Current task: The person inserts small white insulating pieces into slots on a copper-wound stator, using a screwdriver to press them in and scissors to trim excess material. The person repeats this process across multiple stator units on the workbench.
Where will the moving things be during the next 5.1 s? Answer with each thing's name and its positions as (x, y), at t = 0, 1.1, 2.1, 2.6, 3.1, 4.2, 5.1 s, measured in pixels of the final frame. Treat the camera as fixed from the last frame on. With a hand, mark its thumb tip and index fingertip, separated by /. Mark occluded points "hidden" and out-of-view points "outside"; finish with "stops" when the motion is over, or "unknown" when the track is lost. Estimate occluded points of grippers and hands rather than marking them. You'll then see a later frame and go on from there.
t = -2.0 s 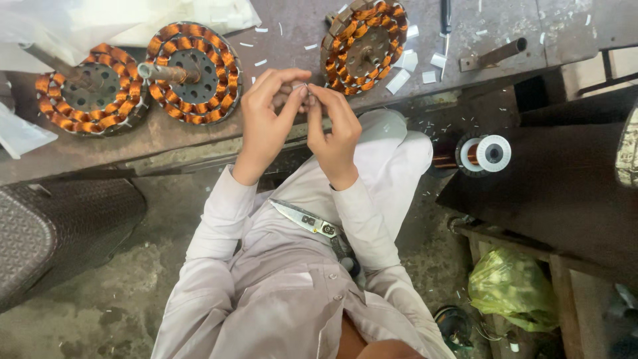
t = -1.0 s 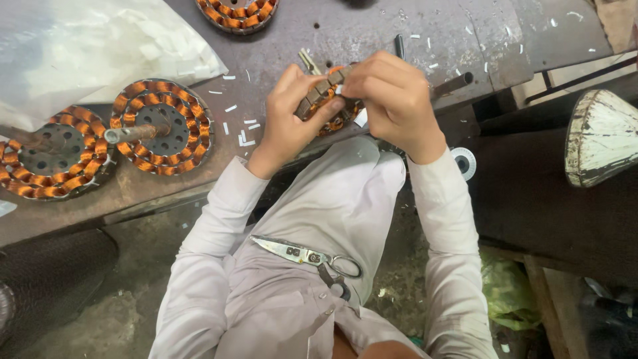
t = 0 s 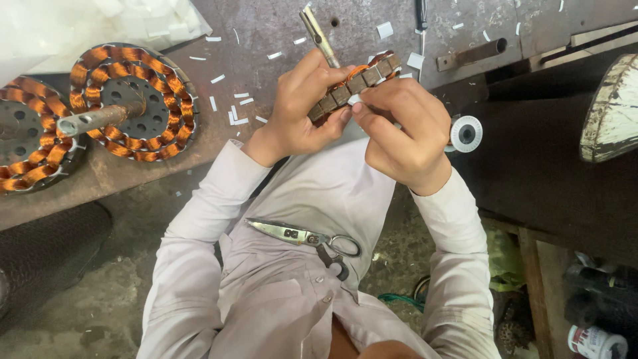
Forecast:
copper-wound stator with metal shaft: (355, 85) (375, 99) (368, 114) (349, 85) (331, 66) (331, 66) (337, 70)
small white insulating piece: (354, 100) (381, 113) hidden hidden hidden (308, 44) (341, 39)
left hand: (351, 111)/(353, 71) (365, 123)/(372, 85) (377, 150)/(370, 113) (367, 97)/(349, 62) (276, 44)/outside (297, 59)/(282, 6) (332, 72)/(324, 55)
right hand: (365, 112)/(362, 108) (392, 121)/(384, 114) (364, 168)/(380, 117) (381, 70)/(368, 50) (342, 26)/outside (317, 47)/(318, 24) (359, 47)/(350, 42)

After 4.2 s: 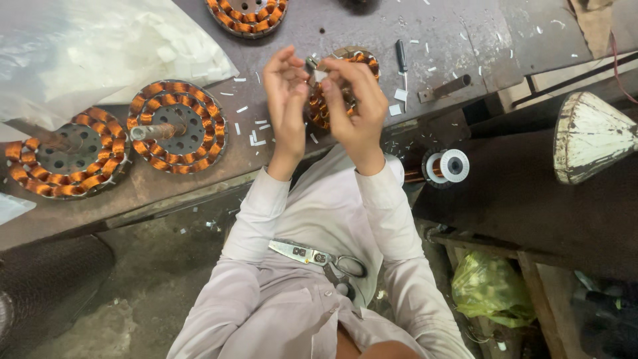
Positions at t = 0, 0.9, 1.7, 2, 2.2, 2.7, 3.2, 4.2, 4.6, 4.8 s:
copper-wound stator with metal shaft: (344, 88) (346, 88) (370, 98) (370, 95) (373, 93) (375, 88) (378, 77) (371, 78) (376, 82) (379, 86)
small white insulating piece: (320, 75) (345, 71) (373, 104) (378, 106) (381, 107) (381, 111) (384, 111) stops
left hand: (309, 89)/(296, 52) (336, 99)/(330, 86) (346, 112)/(353, 102) (343, 115)/(357, 104) (345, 117)/(361, 106) (348, 120)/(362, 108) (368, 124)/(364, 103) (378, 116)/(377, 88) (383, 116)/(381, 91) (384, 117)/(383, 92)
right hand: (326, 78)/(328, 60) (359, 77)/(353, 72) (384, 111)/(382, 106) (386, 111)/(384, 106) (388, 116)/(385, 110) (389, 117)/(387, 110) (395, 124)/(388, 111) (392, 114)/(388, 111) (392, 121)/(386, 112) (397, 118)/(390, 113)

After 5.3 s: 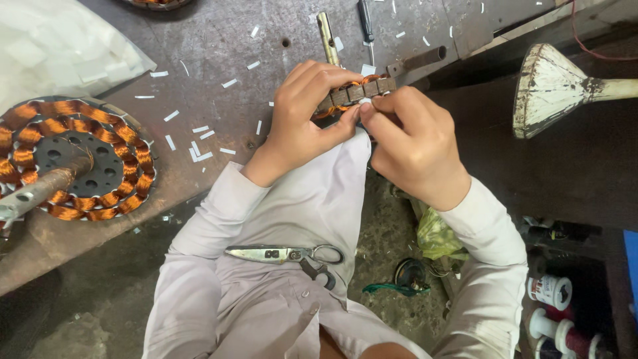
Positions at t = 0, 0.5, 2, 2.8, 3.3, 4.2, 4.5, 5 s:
copper-wound stator with metal shaft: (352, 95) (352, 92) (353, 95) (352, 94) (334, 96) (333, 95) (312, 79) (302, 69)
small white insulating piece: (365, 101) (367, 96) (371, 99) (367, 107) (370, 91) (365, 47) (349, 62) (321, 87)
left hand: (357, 108)/(355, 81) (357, 108)/(357, 76) (360, 106)/(354, 83) (360, 100)/(348, 78) (332, 95)/(319, 65) (315, 107)/(315, 73) (324, 104)/(298, 69) (315, 87)/(291, 57)
right hand: (378, 118)/(366, 106) (370, 101)/(366, 102) (370, 103)/(373, 115) (374, 123)/(367, 108) (379, 90)/(386, 90) (376, 44)/(379, 38) (350, 16)/(358, 1) outside

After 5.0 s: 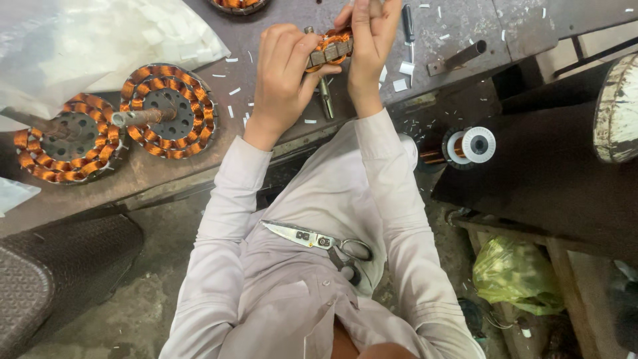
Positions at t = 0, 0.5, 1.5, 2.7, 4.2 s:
small white insulating piece: (339, 62) (316, 81) hidden hidden (349, 62)
left hand: (337, 67)/(316, 37) (318, 57)/(316, 32) (317, 63)/(316, 33) (314, 73)/(319, 57) (314, 66)/(326, 56)
right hand: outside (322, 82)/(319, 78) (346, 63)/(350, 62) (344, 88)/(347, 84) (353, 67)/(357, 61)

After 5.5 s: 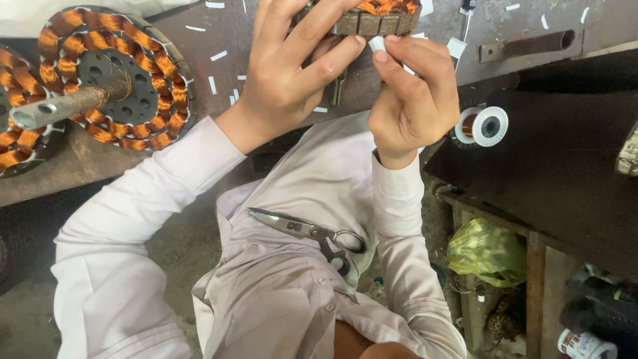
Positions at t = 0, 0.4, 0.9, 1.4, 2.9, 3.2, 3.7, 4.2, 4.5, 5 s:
copper-wound stator with metal shaft: (367, 19) (360, 16) (360, 24) (355, 23) (327, 24) (328, 27) (358, 23) (353, 28) (355, 23) (358, 25)
small white insulating piece: (377, 44) (377, 37) (384, 42) (382, 43) (352, 346) outside stops
black-handled screwdriver: (468, 10) (468, 10) (468, 10) (468, 10) (468, 10) (468, 10) outside (452, 89) (437, 88) (431, 64)
left hand: (334, 47)/(354, 37) (331, 46)/(353, 38) (346, 52)/(334, 21) (346, 54)/(342, 7) (341, 56)/outside (332, 56)/outside (354, 50)/(354, 6) (351, 55)/(346, 1) (350, 52)/(345, 2) (354, 55)/(354, 2)
right hand: (385, 64)/(382, 54) (389, 70)/(375, 46) (382, 63)/(371, 52) (385, 65)/(372, 57) outside (328, 349)/(343, 328) outside (479, 82)/(540, 54) (443, 93)/(507, 78) (397, 57)/(460, 56)

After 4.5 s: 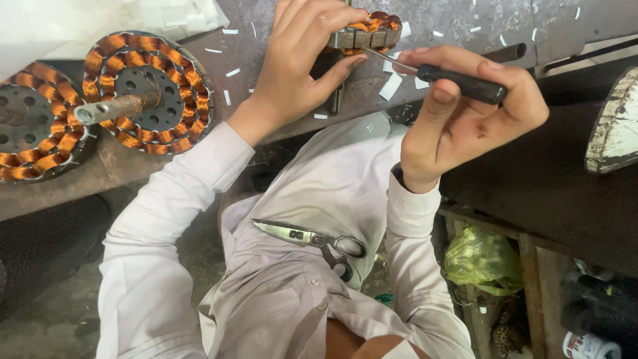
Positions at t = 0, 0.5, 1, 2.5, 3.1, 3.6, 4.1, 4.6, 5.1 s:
copper-wound stator with metal shaft: (361, 36) (363, 37) (366, 36) (377, 40) (362, 36) (341, 21) (344, 22) (360, 26) (362, 31)
small white insulating piece: (401, 352) (401, 352) (401, 352) (401, 352) (387, 199) (374, 56) (399, 29) (374, 52) (363, 62)
black-handled screwdriver: (439, 77) (430, 59) (411, 105) outside outside stops
left hand: (356, 61)/(353, 19) (360, 63)/(362, 18) (363, 58)/(363, 20) (378, 65)/(379, 29) (368, 61)/(369, 18) (351, 54)/(354, 3) (354, 55)/(355, 2) (359, 58)/(360, 14) (361, 60)/(359, 20)
right hand: (444, 81)/(492, 67) (402, 58)/(454, 53) (408, 106)/(440, 114) outside outside (357, 76)/(383, 70) (396, 44)/(407, 46) (379, 54)/(384, 53) (370, 64)/(381, 63)

